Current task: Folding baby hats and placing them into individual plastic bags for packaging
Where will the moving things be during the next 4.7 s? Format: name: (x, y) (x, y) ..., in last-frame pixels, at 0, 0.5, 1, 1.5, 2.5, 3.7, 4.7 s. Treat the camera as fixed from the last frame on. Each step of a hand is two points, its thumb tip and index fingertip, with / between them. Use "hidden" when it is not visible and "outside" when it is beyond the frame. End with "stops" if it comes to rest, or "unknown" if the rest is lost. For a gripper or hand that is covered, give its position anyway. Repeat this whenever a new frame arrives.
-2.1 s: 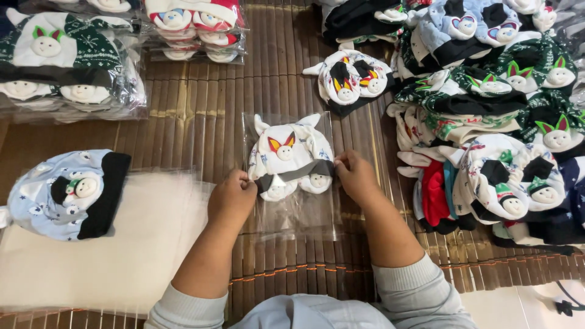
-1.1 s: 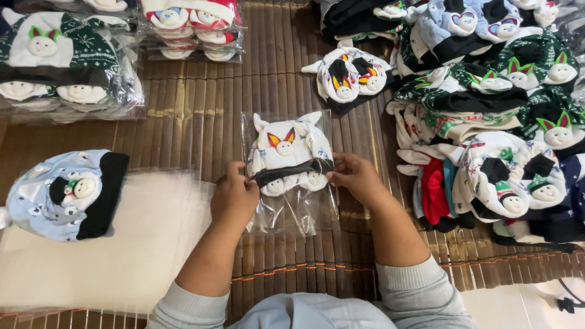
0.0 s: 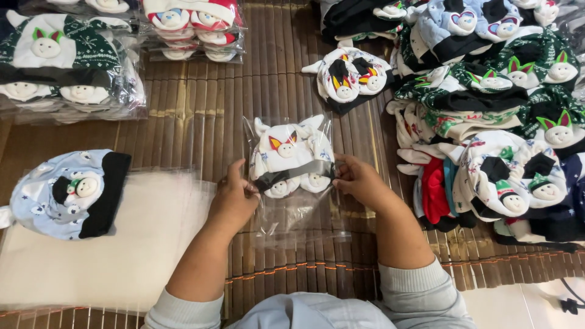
left hand: (255, 198)/(243, 164) (291, 147)/(284, 122) (298, 154)/(284, 126) (295, 151)/(282, 126) (294, 153)/(285, 127) (249, 207)/(247, 206) (252, 207)/(244, 193)
right hand: (334, 185)/(335, 157) (305, 143)/(305, 119) (296, 151)/(296, 125) (294, 150)/(295, 126) (294, 155)/(295, 126) (345, 196)/(344, 194) (341, 198)/(341, 193)

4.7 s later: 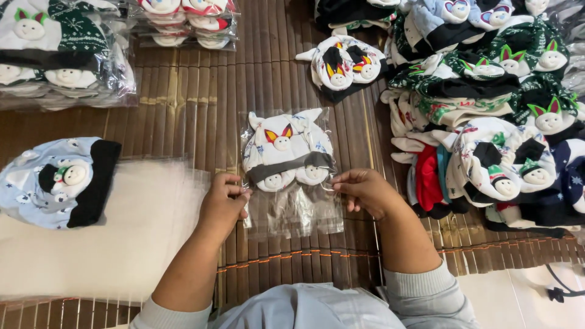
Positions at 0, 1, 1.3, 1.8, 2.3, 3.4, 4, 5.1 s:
white baby hat set in clear plastic bag: (289, 157) (289, 153) (294, 142) (295, 148) (292, 146) (291, 153) stops
left hand: (246, 196)/(238, 182) (242, 191)/(225, 158) (239, 180)/(233, 166) (249, 188)/(246, 171) (242, 178)/(235, 162) (290, 146)/(289, 116) (290, 143)/(287, 117) (275, 128)/(272, 109)
right hand: (335, 187)/(335, 182) (342, 180)/(340, 177) (347, 174)/(349, 167) (338, 190)/(336, 182) (337, 179)/(339, 178) (294, 142)/(296, 119) (291, 140)/(294, 118) (306, 125)/(303, 111)

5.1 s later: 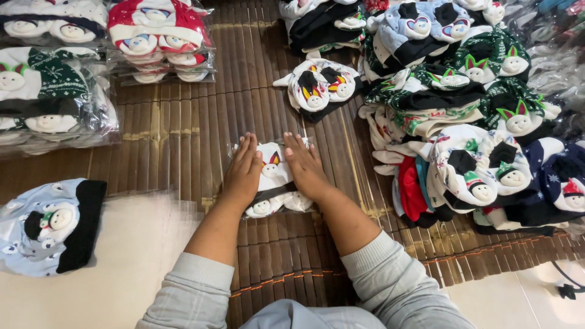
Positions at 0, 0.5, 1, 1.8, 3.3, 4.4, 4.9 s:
white baby hat set in clear plastic bag: (274, 178) (272, 176) (272, 176) (275, 180) (279, 203) (276, 201) (272, 174)
left hand: (259, 155)/(255, 136) (277, 164)/(261, 142) (273, 166)/(259, 143) (283, 182)/(263, 154) (248, 206)/(259, 198) (233, 211)/(234, 188) (190, 189)/(213, 175)
right hand: (288, 149)/(285, 135) (279, 161)/(275, 139) (279, 164)/(273, 143) (272, 189)/(270, 161) (277, 250)/(268, 216) (327, 189)/(307, 199) (304, 179)/(309, 170)

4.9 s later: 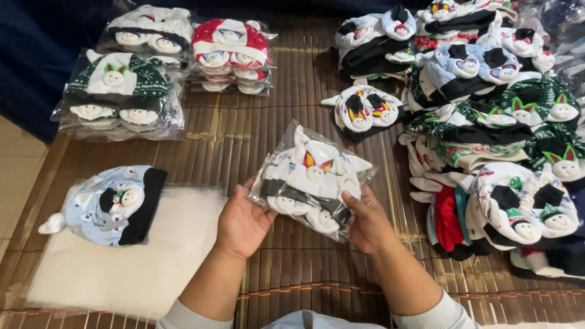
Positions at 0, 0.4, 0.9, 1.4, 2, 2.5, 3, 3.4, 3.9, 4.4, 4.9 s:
white baby hat set in clear plastic bag: (311, 183) (304, 175) (227, 42) (212, 41) (222, 43) (229, 45) (232, 38) stops
left hand: (237, 187)/(257, 176) (288, 189)/(286, 179) (212, 44)/(205, 46) (206, 48)/(176, 57) (257, 52)/(234, 26) (265, 53)/(247, 32) (264, 39)/(245, 9) (316, 134)/(308, 100) (316, 174)/(304, 153) (316, 172)/(305, 151) (316, 170)/(297, 147)
right hand: (341, 191)/(345, 183) (336, 181)/(341, 172) (341, 190)/(345, 174) (336, 195)/(344, 177) (332, 198)/(336, 182) (331, 199)/(334, 184) (327, 198)/(331, 186) (328, 200)/(332, 189) (337, 195)/(334, 187) (374, 136)/(362, 115) (355, 138)/(349, 122)

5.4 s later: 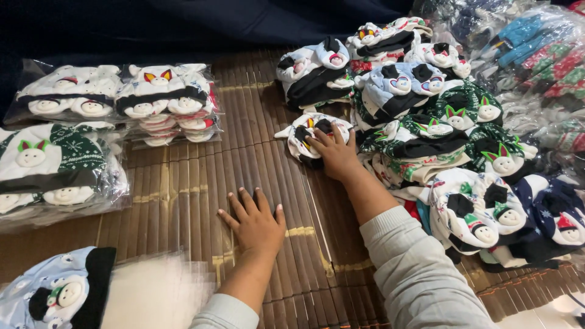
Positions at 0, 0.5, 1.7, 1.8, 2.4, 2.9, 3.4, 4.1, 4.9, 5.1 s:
white baby hat with ears and black brim: (317, 138) (315, 139) (300, 215) (298, 220) (290, 224) (287, 230) (295, 230) (293, 227) (296, 216) (294, 214)
white baby bootie with bunny face: (306, 142) (303, 140) (278, 224) (280, 234) (266, 241) (228, 228) (227, 237) stops
white baby bootie with bunny face: (333, 131) (329, 133) (303, 230) (301, 235) (301, 240) (314, 228) (343, 213) (341, 209) (296, 249) (303, 242)
left hand: (279, 208)/(257, 191) (279, 208)/(257, 191) (277, 228)/(268, 211) (283, 237)/(277, 218) (269, 249)/(269, 223) (233, 254)/(246, 230) (273, 267)/(281, 235) (277, 254)/(281, 234) (284, 220)/(288, 201) (288, 221)/(295, 212)
right hand: (328, 159)/(309, 139) (320, 149)/(308, 137) (296, 252)/(284, 231) (298, 267)/(285, 237) (315, 255)/(302, 232) (333, 242)/(324, 226) (349, 235)/(337, 218) (345, 230)/(335, 208) (295, 260)/(281, 248) (308, 248)/(307, 244)

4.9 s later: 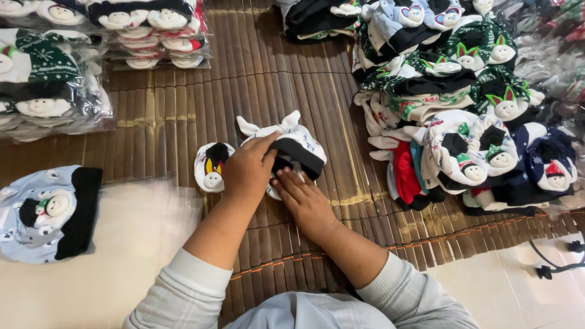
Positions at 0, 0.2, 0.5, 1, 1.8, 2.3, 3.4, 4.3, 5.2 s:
white baby hat with ears and black brim: (288, 153) (286, 150) (294, 153) (297, 155) (289, 159) (300, 160) (293, 147) (288, 151) (280, 150)
white baby bootie with bunny face: (215, 166) (215, 166) (215, 166) (215, 166) (215, 166) (212, 164) (272, 177) (265, 180) (255, 181)
white baby bootie with bunny face: (284, 178) (293, 176) (299, 178) (311, 182) stops
left hand: (275, 154)/(280, 135) (278, 154)/(286, 145) (277, 161)/(285, 153) (271, 173)/(286, 152) (269, 183)/(274, 160) (280, 176)/(264, 157) (262, 150)/(261, 143) (249, 178)/(249, 162) (236, 179)/(237, 164)
right hand: (283, 192)/(270, 180) (298, 184)/(297, 181) (312, 179)/(313, 179) (316, 189)/(316, 180) (299, 182)/(292, 168) (225, 161)/(224, 140) (272, 186)/(262, 174) (278, 191)/(269, 176) (329, 167)/(327, 160)

